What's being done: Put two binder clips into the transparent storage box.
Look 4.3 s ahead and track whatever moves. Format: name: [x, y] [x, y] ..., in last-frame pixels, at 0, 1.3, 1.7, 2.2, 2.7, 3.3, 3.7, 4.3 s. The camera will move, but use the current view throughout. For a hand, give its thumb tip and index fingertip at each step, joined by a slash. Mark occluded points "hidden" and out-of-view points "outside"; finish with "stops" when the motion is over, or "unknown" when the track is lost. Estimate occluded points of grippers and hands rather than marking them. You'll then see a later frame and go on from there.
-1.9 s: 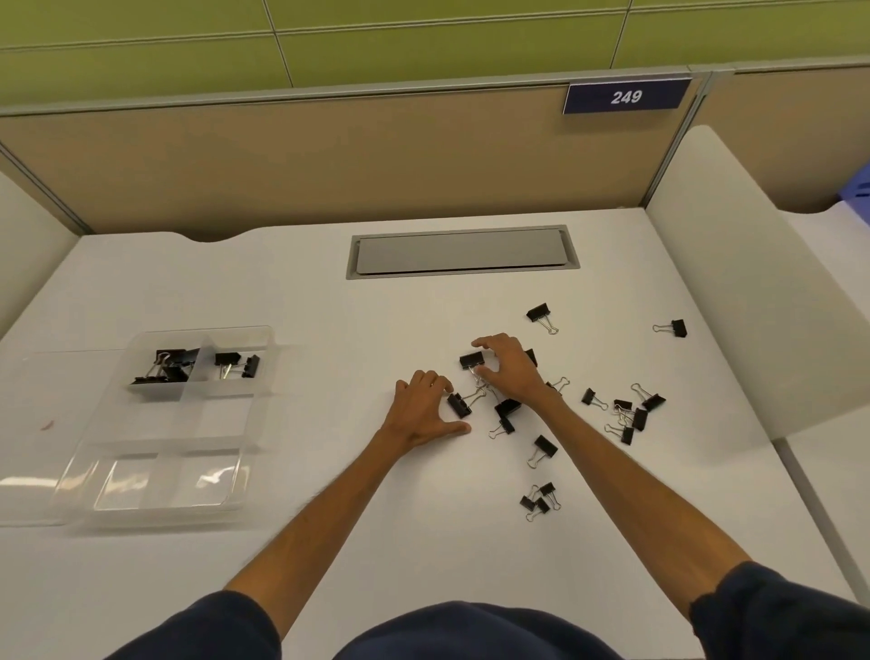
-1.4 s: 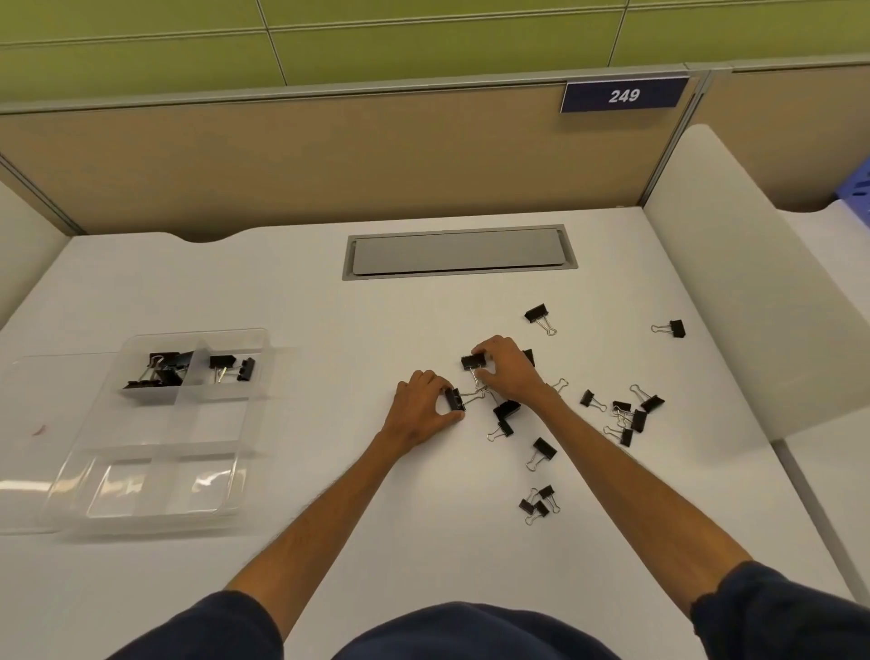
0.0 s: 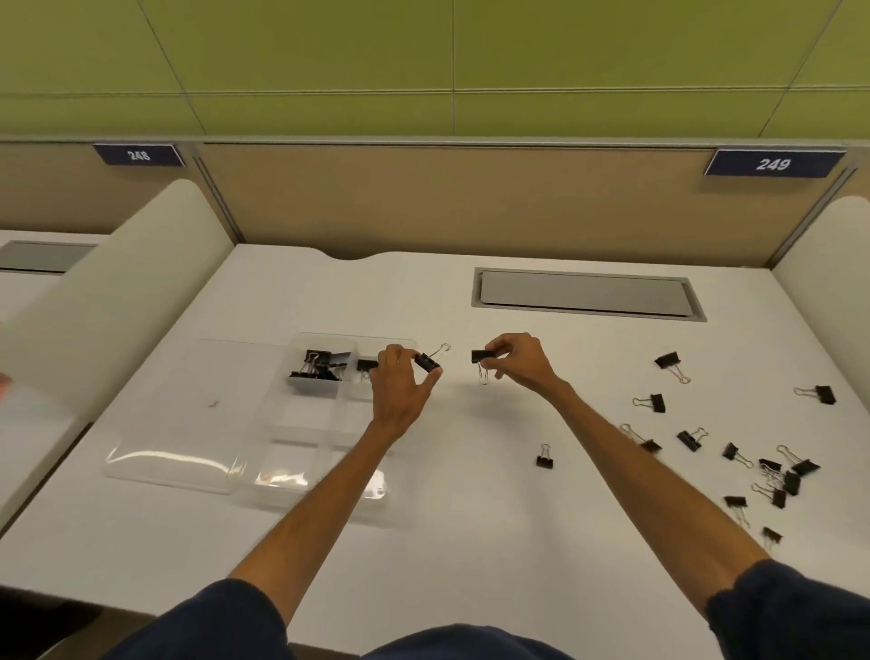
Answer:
black binder clip: [427, 362] [360, 361] hidden hidden hidden hidden hidden hidden
black binder clip: [483, 357] [406, 360] stops
black binder clip: [650, 446] [650, 446] [650, 446] [650, 446] [650, 446] [650, 446] [652, 450] [643, 416]
left hand: [437, 370]/[419, 361] [364, 362]/[349, 352] [394, 367]/[385, 360] [473, 386]/[470, 376] [579, 426]/[580, 410] [644, 452]/[652, 425] [652, 459]/[660, 438] [650, 431]/[632, 408]
right hand: [487, 369]/[489, 360] [407, 353]/[400, 343] [444, 360]/[435, 353] [527, 391]/[521, 381] [634, 424]/[625, 414] [698, 434]/[691, 424] [701, 426]/[687, 414] [688, 385]/[682, 377]

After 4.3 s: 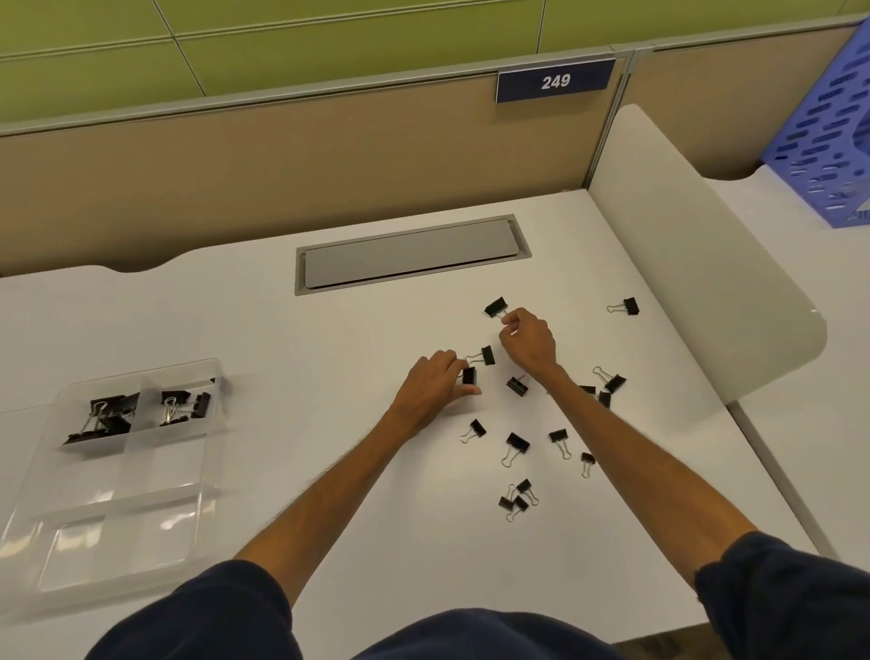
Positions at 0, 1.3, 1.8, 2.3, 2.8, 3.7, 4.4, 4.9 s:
black binder clip: [469, 376] [434, 345] [332, 354] [210, 372] [157, 397] [156, 392] hidden hidden
black binder clip: [496, 308] [479, 318] [374, 336] [264, 346] [191, 379] [191, 388] [189, 390] hidden
left hand: [475, 391]/[460, 370] [445, 349]/[428, 338] [342, 360]/[328, 353] [216, 371]/[213, 380] [156, 398]/[153, 398] [147, 401]/[146, 382] [167, 403]/[168, 384] [248, 399]/[250, 389]
right hand: [510, 332]/[506, 323] [474, 332]/[480, 309] [371, 352]/[372, 325] [265, 363]/[263, 336] [186, 395]/[195, 368] [180, 397]/[180, 379] [206, 389]/[207, 377] [308, 385]/[308, 373]

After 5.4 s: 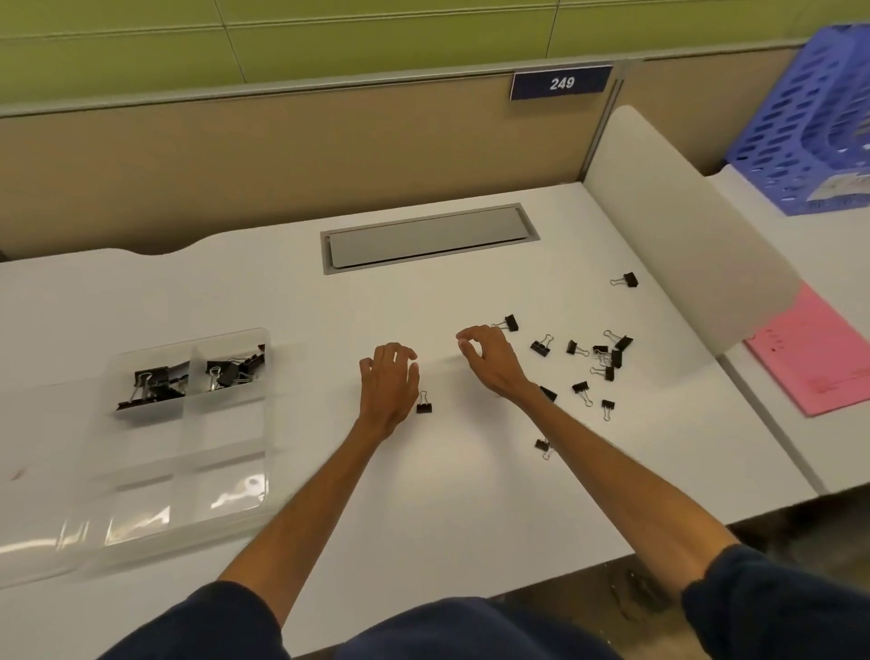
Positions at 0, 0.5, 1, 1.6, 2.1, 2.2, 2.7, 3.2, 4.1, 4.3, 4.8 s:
black binder clip: [511, 323] [511, 323] [511, 323] [517, 322] [510, 325] [507, 326] [469, 329] [360, 343] [158, 413] [126, 426] [123, 430]
black binder clip: [540, 348] [540, 348] [540, 348] [537, 336] [537, 336] [535, 335] [496, 326] [387, 331] [195, 396] [172, 407] [164, 441]
left hand: [409, 366]/[411, 360] [465, 365]/[478, 357] [504, 342]/[500, 327] [518, 326]/[509, 311] [511, 332]/[503, 323] [509, 332]/[499, 325] [472, 335]/[463, 323] [363, 349]/[353, 338] [161, 420]/[143, 421] [128, 431]/[106, 438] [122, 439]/[107, 444]
right hand: [464, 342]/[459, 339] [537, 358]/[532, 345] [541, 352]/[547, 338] [536, 339]/[539, 329] [537, 340]/[540, 329] [536, 339]/[539, 328] [494, 331]/[498, 322] [386, 337]/[389, 327] [187, 406]/[186, 393] [163, 417]/[160, 401] [150, 442]/[137, 412]

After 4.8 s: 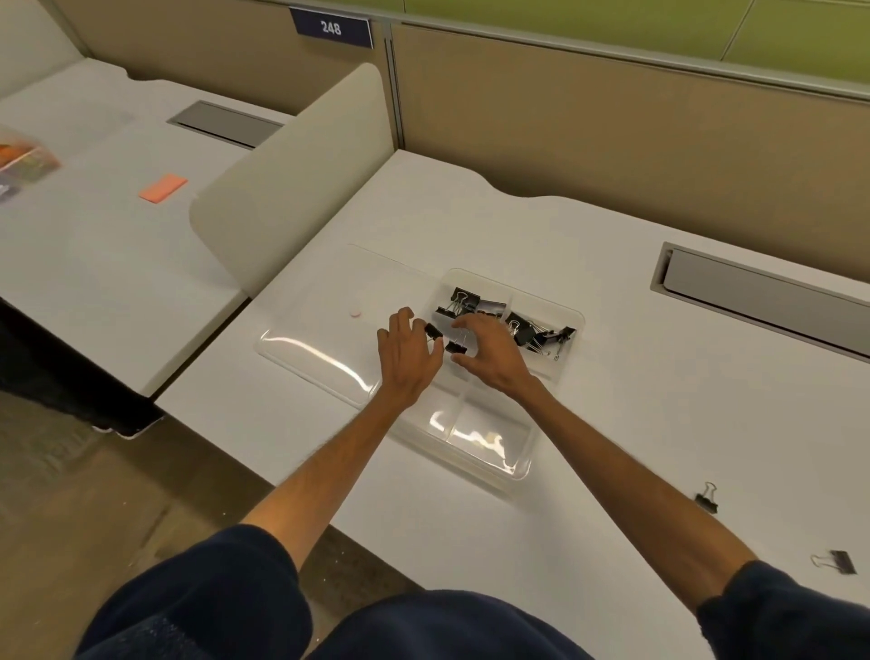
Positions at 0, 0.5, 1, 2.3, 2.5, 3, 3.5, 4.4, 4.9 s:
left hand: [435, 340]/[423, 336] [437, 338]/[432, 326] [531, 356]/[530, 346] outside outside outside outside outside outside
right hand: [453, 356]/[456, 327] [461, 352]/[463, 335] [565, 365]/[572, 342] outside outside outside outside outside outside

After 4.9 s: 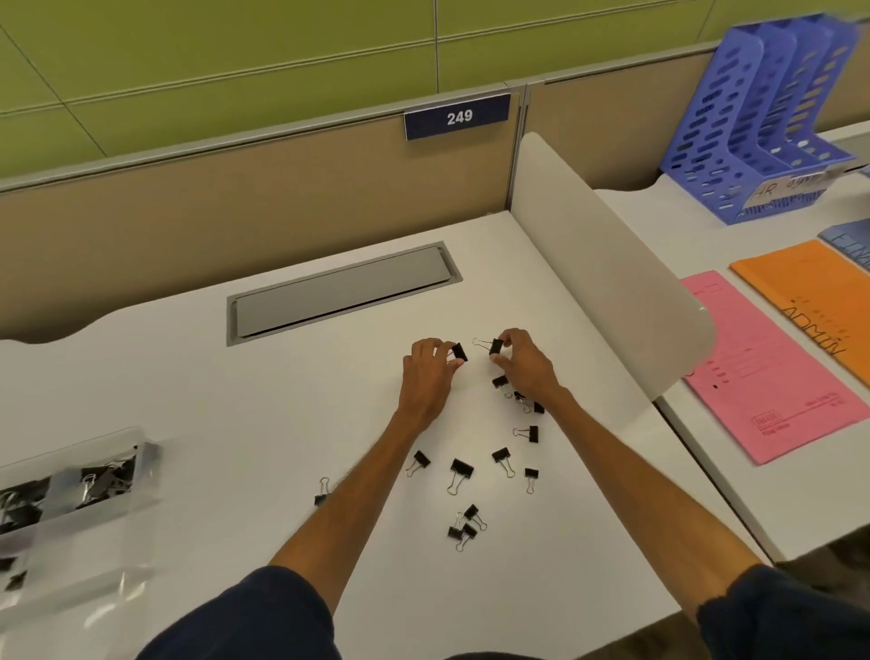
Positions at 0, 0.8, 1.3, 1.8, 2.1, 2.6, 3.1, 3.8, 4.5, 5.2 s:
black binder clip: [459, 352] [273, 399] [112, 469] [2, 533] outside outside hidden hidden hidden hidden
black binder clip: [496, 347] [335, 371] [189, 426] [78, 491] outside [21, 568] hidden hidden hidden hidden
left hand: [456, 360]/[450, 344] [270, 411]/[275, 398] [110, 482]/[121, 472] outside outside outside [19, 538]/[27, 534] [254, 488]/[257, 476] [392, 475]/[400, 460] [476, 472]/[455, 459]
right hand: [496, 355]/[503, 341] [337, 385]/[335, 365] [186, 441]/[192, 421] [67, 508]/[91, 484] outside/[8, 549] [15, 560]/[21, 526] [91, 511]/[93, 487] [315, 474]/[318, 458] [462, 467]/[459, 455] [533, 435]/[531, 422]

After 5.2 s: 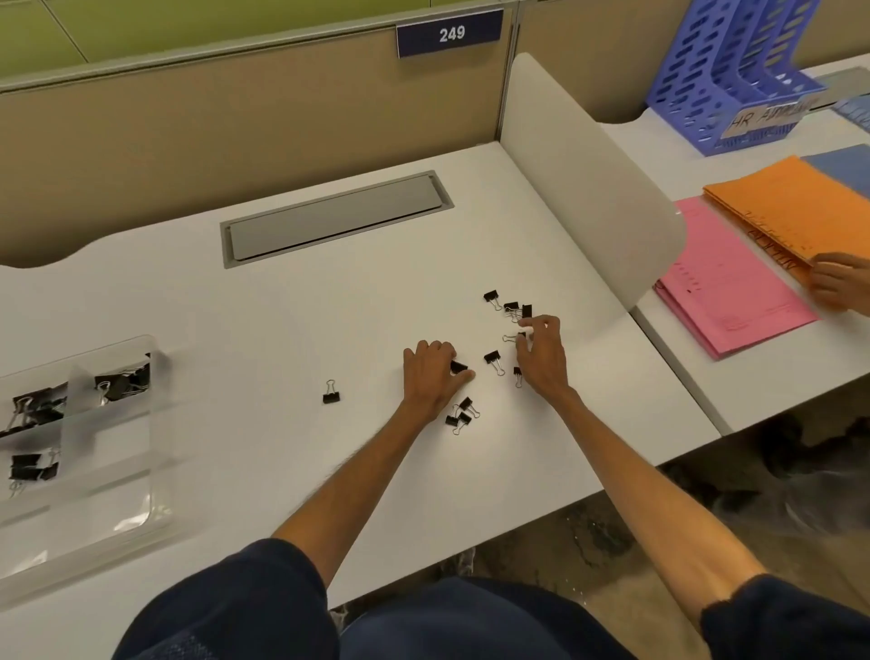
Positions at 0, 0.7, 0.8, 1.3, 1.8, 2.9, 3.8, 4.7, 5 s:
black binder clip: [458, 367] [450, 351] [448, 351] [403, 343] [292, 348] hidden hidden hidden hidden
black binder clip: [527, 312] [526, 312] [523, 308] [466, 295] [347, 303] [53, 413] [41, 450] hidden hidden
left hand: [472, 369]/[452, 361] [459, 357]/[451, 344] [454, 357]/[447, 345] [409, 355]/[405, 334] [300, 356]/[297, 343] outside/[13, 433] outside [180, 380]/[184, 370] [254, 377]/[258, 364]
right hand: [522, 338]/[520, 328] [529, 322]/[526, 303] [525, 319]/[523, 301] [464, 307]/[466, 289] [346, 315]/[346, 295] [51, 426]/[56, 406] [38, 451]/[38, 431] [252, 365]/[253, 360] [322, 361]/[321, 358]

